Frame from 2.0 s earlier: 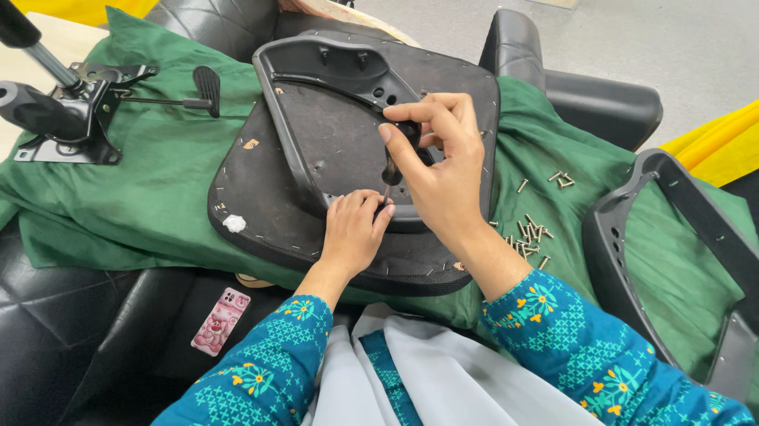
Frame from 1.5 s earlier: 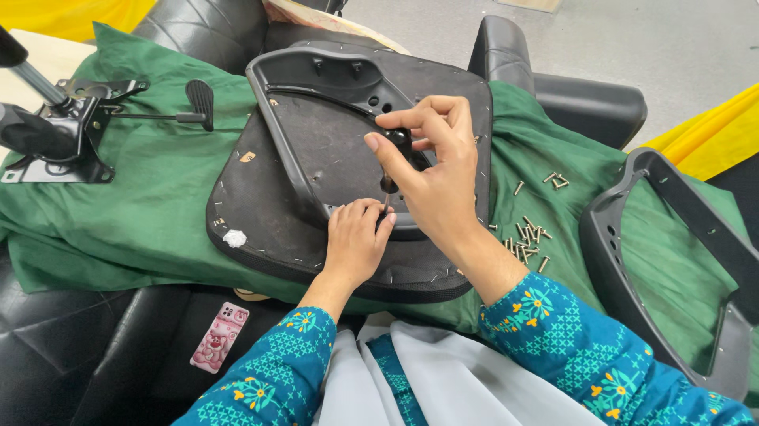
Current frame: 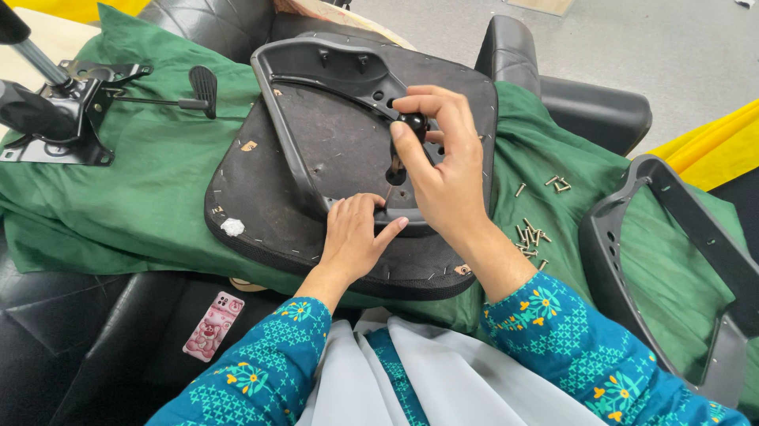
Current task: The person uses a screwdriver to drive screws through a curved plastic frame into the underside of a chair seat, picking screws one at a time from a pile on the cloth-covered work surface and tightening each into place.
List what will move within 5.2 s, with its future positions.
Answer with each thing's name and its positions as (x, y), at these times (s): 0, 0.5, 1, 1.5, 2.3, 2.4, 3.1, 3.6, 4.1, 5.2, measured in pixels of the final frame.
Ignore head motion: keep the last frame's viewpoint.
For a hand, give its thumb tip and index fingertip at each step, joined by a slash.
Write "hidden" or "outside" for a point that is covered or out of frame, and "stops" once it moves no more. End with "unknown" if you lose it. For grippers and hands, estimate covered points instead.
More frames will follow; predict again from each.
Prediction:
black-handled screwdriver: (398, 159) (402, 156) (402, 156) (400, 158) (402, 163) (403, 162) (403, 153) (395, 153) (401, 146) (404, 143)
left hand: (403, 222)/(379, 203) (403, 221)/(378, 200) (403, 221)/(379, 202) (403, 221)/(380, 201) (404, 221)/(381, 201) (402, 220)/(380, 201) (389, 216)/(377, 200) stops
right hand: (401, 129)/(402, 107) (404, 121)/(401, 98) (413, 125)/(407, 101) (407, 123)/(404, 99) (388, 141)/(399, 123) (399, 133)/(400, 115) (409, 126)/(408, 94) (372, 125)/(383, 107) (398, 117)/(390, 100) (382, 125)/(393, 100)

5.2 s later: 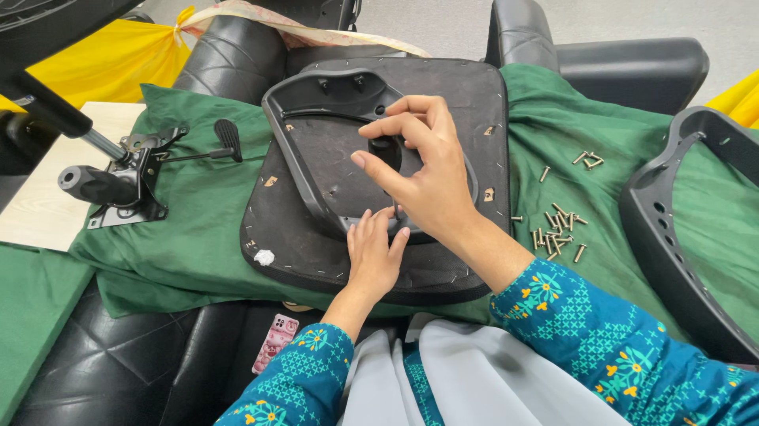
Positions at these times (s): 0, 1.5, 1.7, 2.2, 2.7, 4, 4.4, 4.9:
black-handled screwdriver: (389, 170) (405, 169) (413, 170) (407, 171) (410, 169) (415, 175) (417, 181) (409, 179)
left hand: (407, 231)/(396, 210) (428, 228)/(425, 224) (429, 226)/(425, 226) (429, 230)/(428, 227) (430, 231)/(428, 228) (427, 228)/(424, 227) (436, 230)/(425, 230) (429, 225)/(422, 229)
right hand: (365, 158)/(370, 134) (375, 149)/(380, 133) (404, 135)/(394, 125) (381, 139)/(384, 125) (399, 135)/(392, 122) (413, 142)/(408, 123) (406, 155)/(406, 140) (407, 155)/(397, 136)

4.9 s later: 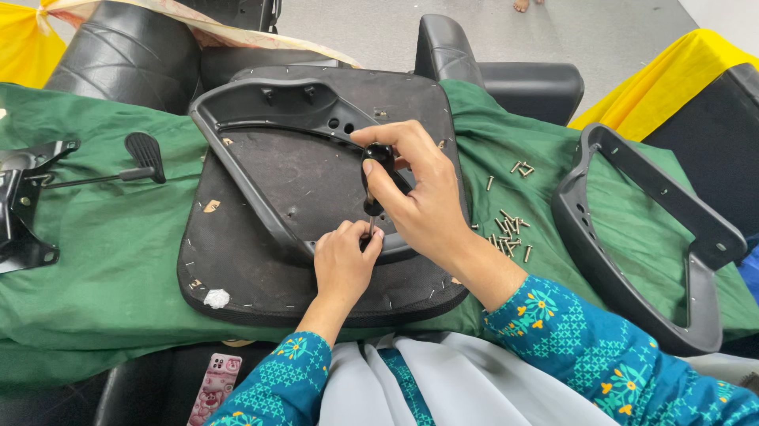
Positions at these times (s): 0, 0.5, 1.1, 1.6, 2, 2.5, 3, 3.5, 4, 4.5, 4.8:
right hand: (371, 165)/(360, 145) (359, 172)/(358, 151) (354, 168)/(354, 155) (353, 172)/(357, 162) (360, 166)/(362, 149) (361, 169)/(368, 152) (364, 177)/(365, 153) (373, 176)/(361, 157) (383, 158)/(368, 138) (373, 165)/(367, 140) (366, 169)/(362, 144)

